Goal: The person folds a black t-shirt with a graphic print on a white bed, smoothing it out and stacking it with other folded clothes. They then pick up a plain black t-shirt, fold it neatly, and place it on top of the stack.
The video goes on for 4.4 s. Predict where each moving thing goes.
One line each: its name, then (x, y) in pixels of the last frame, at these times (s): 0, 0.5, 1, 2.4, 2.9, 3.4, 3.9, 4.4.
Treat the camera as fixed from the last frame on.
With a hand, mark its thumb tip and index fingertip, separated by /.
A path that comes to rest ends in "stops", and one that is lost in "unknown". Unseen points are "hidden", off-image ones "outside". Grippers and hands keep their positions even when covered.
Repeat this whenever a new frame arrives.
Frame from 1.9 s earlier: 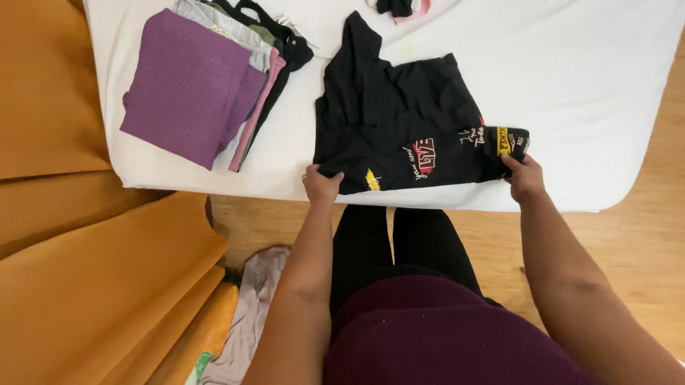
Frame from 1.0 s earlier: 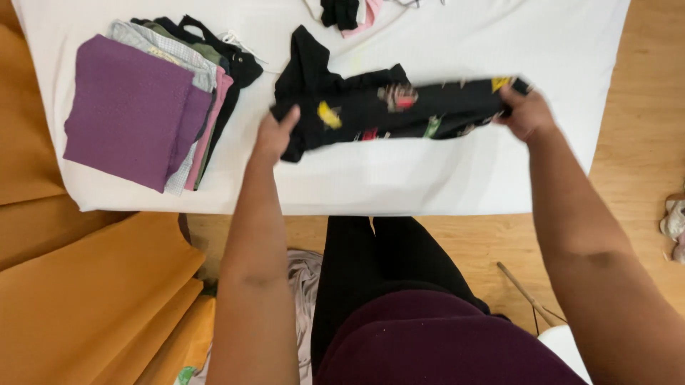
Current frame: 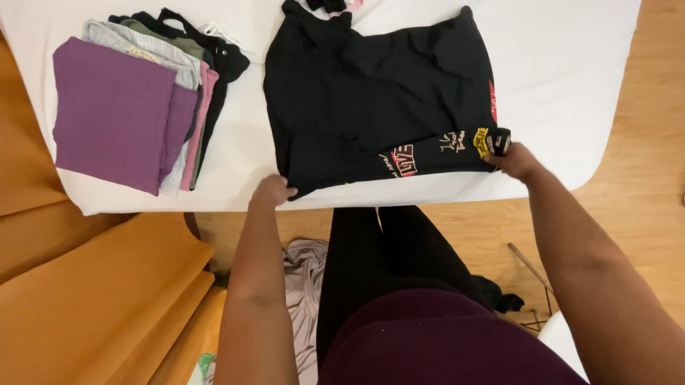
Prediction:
black graphic-print t-shirt: (380, 102) (386, 92) (384, 97) (425, 24) (388, 102) (385, 102) (385, 114) (384, 108)
left hand: (295, 190)/(283, 187) (285, 112)/(276, 103) (280, 142)/(274, 136) (246, 58)/(244, 59) (289, 189)/(277, 183) (296, 152)/(289, 151) (318, 136)/(295, 129) (291, 132)/(288, 122)
right hand: (485, 155)/(490, 154) (497, 124)/(496, 112) (514, 119)/(511, 115) (622, 26)/(623, 11) (499, 147)/(503, 138) (496, 140)/(498, 135) (492, 125)/(500, 119) (492, 115)/(493, 105)

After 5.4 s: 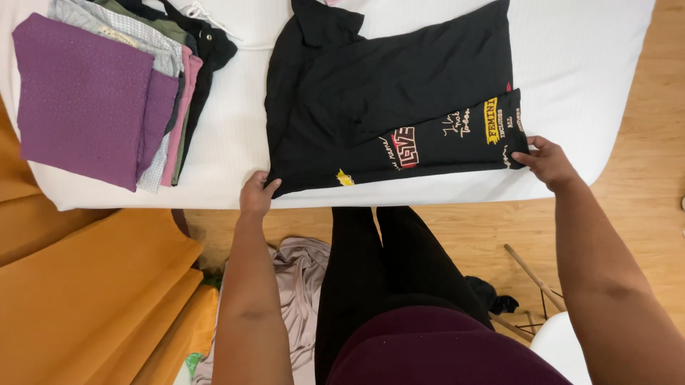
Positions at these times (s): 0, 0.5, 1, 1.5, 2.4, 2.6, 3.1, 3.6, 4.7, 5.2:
black graphic-print t-shirt: (390, 103) (381, 104) (384, 97) (391, 105) (416, 110) (414, 111) (423, 108) (416, 98) (349, 104) (360, 102)
left hand: (282, 181)/(273, 181) (315, 149)/(312, 123) (292, 119)/(289, 94) (388, 143)/(396, 125) (459, 148)/(448, 136) (464, 146)/(453, 138) (466, 135)/(453, 128) (420, 147)/(404, 116) (290, 156)/(272, 126) (281, 185)/(272, 181)
right hand: (512, 155)/(514, 146) (378, 150)/(371, 130) (347, 138)/(348, 117) (397, 140)/(394, 120) (527, 143)/(520, 122) (534, 156)/(525, 131) (544, 170)/(534, 132) (455, 162)/(468, 125) (298, 126)/(293, 121) (289, 101)/(289, 81)

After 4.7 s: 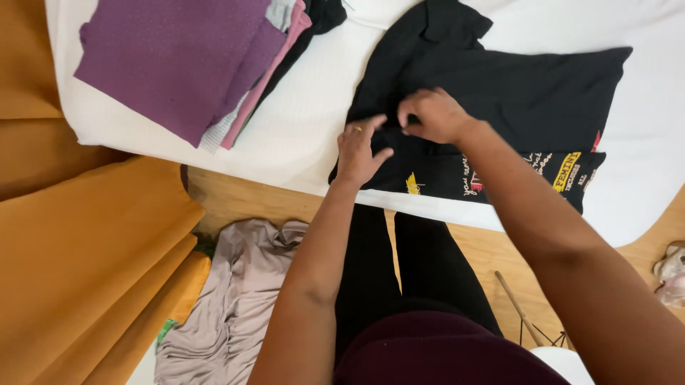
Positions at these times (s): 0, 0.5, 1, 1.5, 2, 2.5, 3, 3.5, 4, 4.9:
black graphic-print t-shirt: (476, 118) (474, 117) (470, 117) (474, 108) (469, 102) (472, 103) (476, 99) (477, 95) (460, 126) (480, 157)
left hand: (387, 153)/(381, 117) (354, 177)/(342, 170) (381, 148)/(369, 127) (389, 135)/(388, 93) (404, 13)/outside outside (415, 1)/outside (443, 2)/outside (389, 92)/(397, 78) (396, 140)/(414, 142)
right hand: (409, 125)/(407, 118) (404, 97)/(409, 76) (420, 142)/(435, 120) (415, 139)/(428, 104) (466, 15)/outside (484, 14)/(480, 0) outside (459, 25)/(465, 3) (543, 96)/(542, 86) (592, 157)/(582, 152)

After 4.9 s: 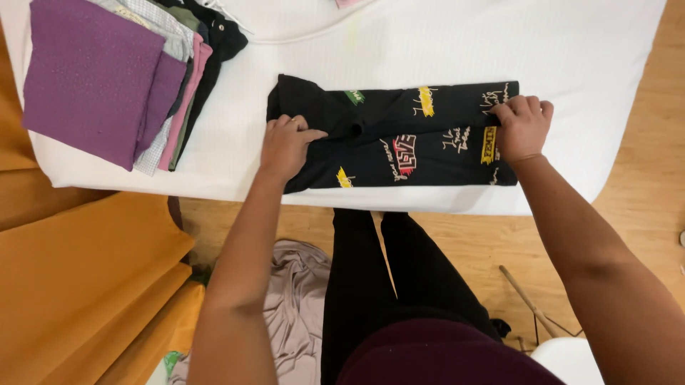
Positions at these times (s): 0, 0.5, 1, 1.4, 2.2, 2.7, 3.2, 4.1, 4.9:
black graphic-print t-shirt: (394, 137) (394, 144) (399, 143) (400, 144) (393, 135) (405, 139) (402, 133) (331, 139) (333, 134)
left hand: (305, 137)/(323, 135) (314, 184)/(345, 170) (371, 181)/(385, 161) (300, 89)/(282, 102) (319, 105)/(286, 95) (390, 140)/(358, 114) (473, 146)/(457, 121) (311, 147)/(308, 133) (297, 152)/(275, 132)
right hand: (507, 115)/(496, 112) (495, 147)/(489, 142) (463, 132)/(484, 105) (507, 98)/(525, 101) (446, 107)/(474, 84) (499, 121)/(534, 102) (497, 135)/(512, 130) (352, 150)/(365, 122) (344, 147)/(351, 120)

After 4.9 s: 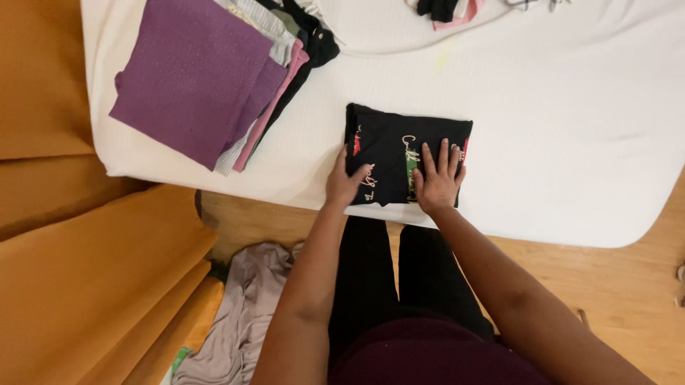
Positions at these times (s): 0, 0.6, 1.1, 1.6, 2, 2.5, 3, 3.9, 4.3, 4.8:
black graphic-print t-shirt: (405, 157) (404, 164) (408, 163) (387, 143) (414, 211) (425, 201) (372, 150) (161, 134) (183, 131) (166, 133)
left hand: (365, 170)/(343, 146) (415, 166)/(410, 138) (396, 156)/(379, 126) (404, 130)/(388, 121) (390, 217)/(396, 162) (354, 234)/(372, 193) (265, 233)/(295, 191) (107, 217)/(112, 189) (121, 183)/(120, 179) (114, 179)/(84, 189)
right hand: (414, 171)/(425, 146) (408, 172)/(417, 143) (451, 164)/(474, 155) (385, 182)/(391, 165) (366, 244)/(362, 196) (464, 171)/(473, 119) (431, 145)/(395, 121) (132, 113)/(96, 74) (196, 114)/(194, 87) (159, 118)/(140, 70)

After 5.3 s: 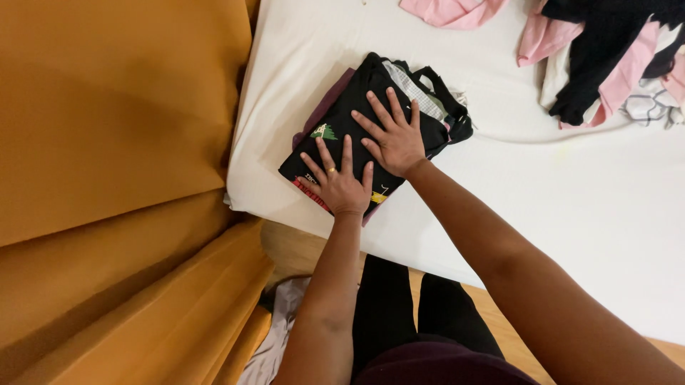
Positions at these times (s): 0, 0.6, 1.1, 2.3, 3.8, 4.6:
plain black t-shirt: (605, 9) (605, 9) hidden hidden (608, 251) outside
left hand: (371, 163)/(348, 137) (373, 170)/(349, 142) (486, 177)/(488, 147) (535, 98)/(553, 64) (588, 334)/(568, 319) outside
right hand: (361, 144)/(353, 115) (381, 122)/(380, 86) (537, 74)/(562, 40) unknown

